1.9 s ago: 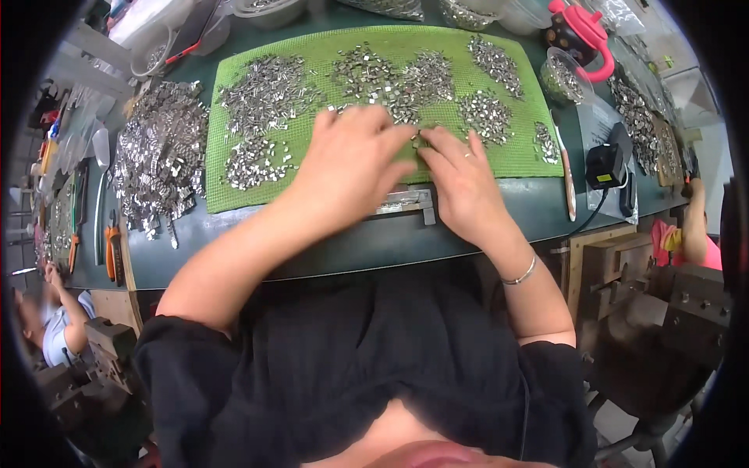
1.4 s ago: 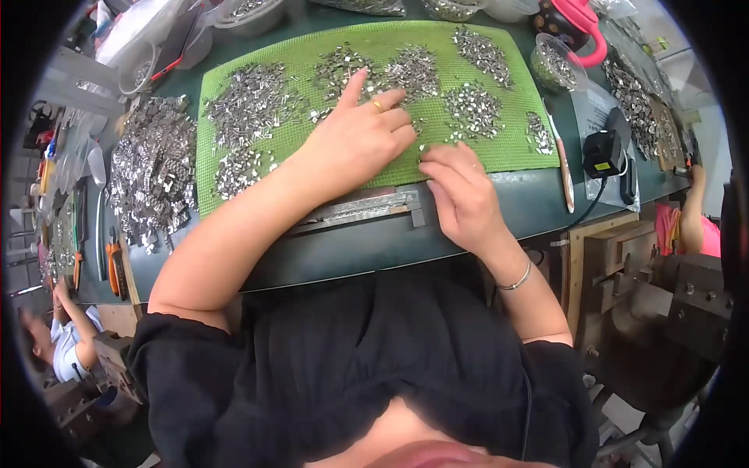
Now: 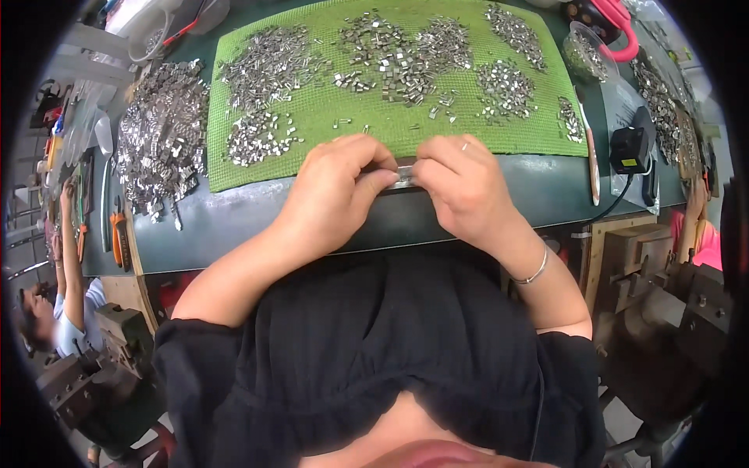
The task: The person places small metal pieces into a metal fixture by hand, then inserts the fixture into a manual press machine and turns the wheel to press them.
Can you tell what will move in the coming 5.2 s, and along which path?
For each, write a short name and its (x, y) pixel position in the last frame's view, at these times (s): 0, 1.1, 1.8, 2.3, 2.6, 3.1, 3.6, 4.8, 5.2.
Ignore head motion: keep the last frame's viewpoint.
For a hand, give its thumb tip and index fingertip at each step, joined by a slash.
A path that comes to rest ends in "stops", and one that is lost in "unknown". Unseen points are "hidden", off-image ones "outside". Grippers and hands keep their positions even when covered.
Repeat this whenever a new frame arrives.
left hand: (389, 176)/(385, 171) (393, 178)/(403, 172) (389, 196)/(404, 177) (389, 128)/(411, 121) (397, 132)/(398, 123) (392, 181)/(388, 175) (416, 186)/(408, 177) (431, 168)/(424, 157) (431, 170)/(420, 159)
right hand: (422, 179)/(425, 178) (445, 205)/(430, 162) (442, 205)/(431, 164) (548, 79)/(549, 64) (531, 64)/(540, 65) (536, 53)/(542, 54) (547, 64)/(544, 57) (456, 125)/(451, 117) (468, 107)/(466, 105)

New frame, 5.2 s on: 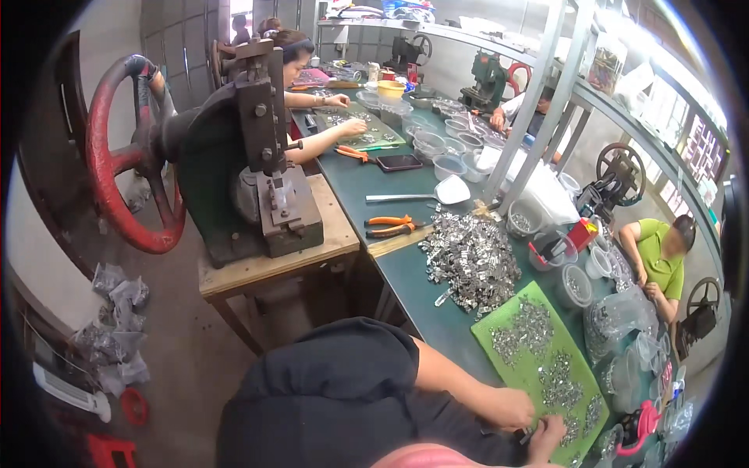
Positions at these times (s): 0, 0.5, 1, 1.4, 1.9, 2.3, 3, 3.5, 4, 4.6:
left hand: (513, 429)/(515, 421) (507, 433)/(513, 424) (491, 412)/(509, 404) (489, 413)/(509, 406) (519, 378)/(525, 375) (521, 384)/(522, 380) (495, 392)/(502, 392) (498, 392)/(507, 389) (532, 358)/(535, 355) (509, 387)/(517, 385)
right hand: (542, 424)/(543, 422) (536, 430)/(539, 429) (540, 428)/(542, 426) (521, 431)/(524, 429) (517, 427)/(519, 426) (525, 397)/(522, 397) (524, 396)/(522, 398) (527, 400)/(527, 401) (517, 410)/(518, 410) (506, 418)/(512, 412)

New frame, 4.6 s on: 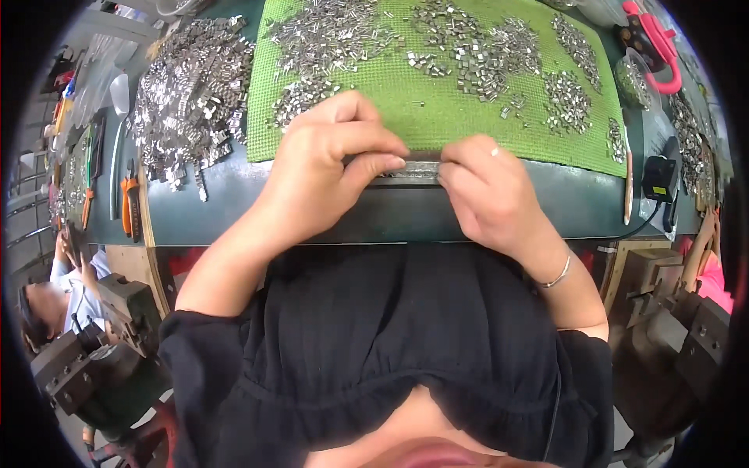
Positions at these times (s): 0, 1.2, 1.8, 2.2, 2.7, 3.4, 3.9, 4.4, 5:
left hand: (390, 158)/(397, 143) (378, 52)/(385, 41) (392, 117)/(393, 107) (406, 170)/(410, 165) (382, 117)/(383, 91) (368, 67)/(371, 65) (398, 124)/(406, 113) (387, 131)/(393, 127) (404, 171)/(408, 165)
right hand: (450, 185)/(447, 176) (420, 98)/(427, 98) (447, 167)/(449, 166) (444, 203)/(443, 174) (439, 127)/(429, 99) (429, 91)/(401, 72) (476, 137)/(454, 117) (476, 119)/(474, 118) (481, 139)/(486, 139)

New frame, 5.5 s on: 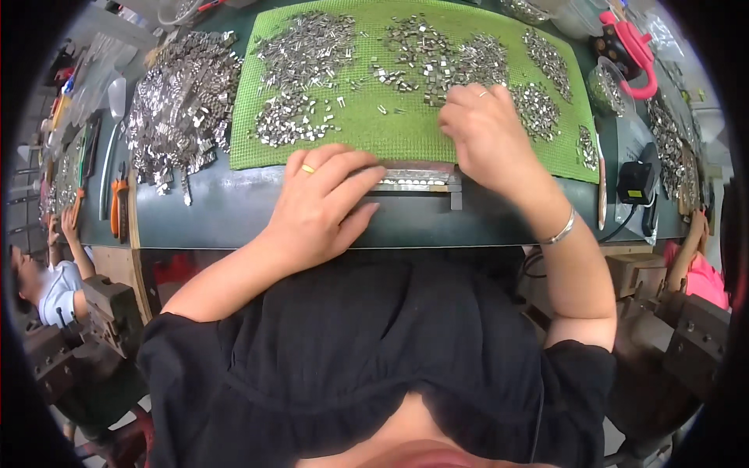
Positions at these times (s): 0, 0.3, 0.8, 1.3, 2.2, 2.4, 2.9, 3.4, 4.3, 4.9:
long metal fixture: (396, 179) (396, 179) (396, 179) (392, 184) (622, 288) (629, 274) (625, 287) (628, 290) (634, 272) (634, 275)
left hand: (362, 206)/(378, 171) (367, 208)/(376, 169) (362, 208)/(369, 170) (333, 200)/(326, 175) (612, 297)/(643, 254) (607, 323)/(641, 253) (601, 325)/(641, 266) (608, 300)/(637, 280) (620, 292)/(651, 257) (617, 294)/(647, 251)
right hand: (457, 128)/(447, 129) (412, 174)/(411, 172) (403, 208)/(393, 180) (453, 226)/(455, 176) (602, 319)/(616, 329) (609, 420)/(630, 452) (578, 467)/outside unknown

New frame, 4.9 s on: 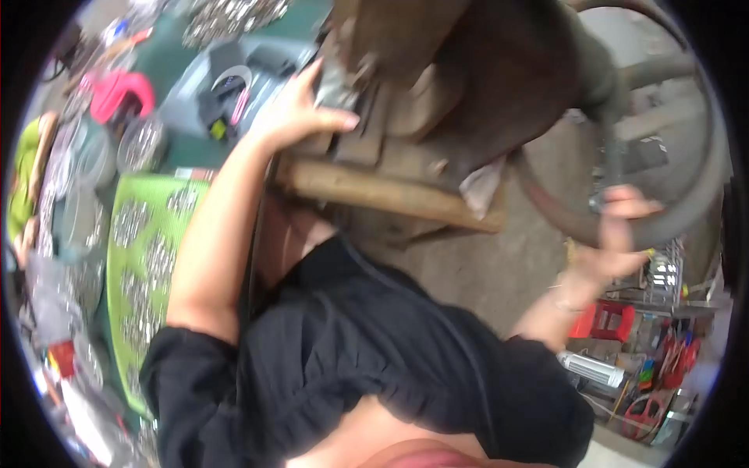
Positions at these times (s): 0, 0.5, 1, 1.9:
long metal fixture: (339, 84) (325, 89) (319, 77) (220, 370)
dark metal press handwheel: (618, 119) (609, 158) (604, 107) hidden
left hand: (344, 127)/(310, 67) (339, 117)/(302, 71) (325, 112)/(302, 103) (238, 382)/(210, 387)
right hand: (629, 205)/(652, 183) (684, 193)/(675, 157) (706, 171)/(720, 178) (230, 350)/(211, 357)

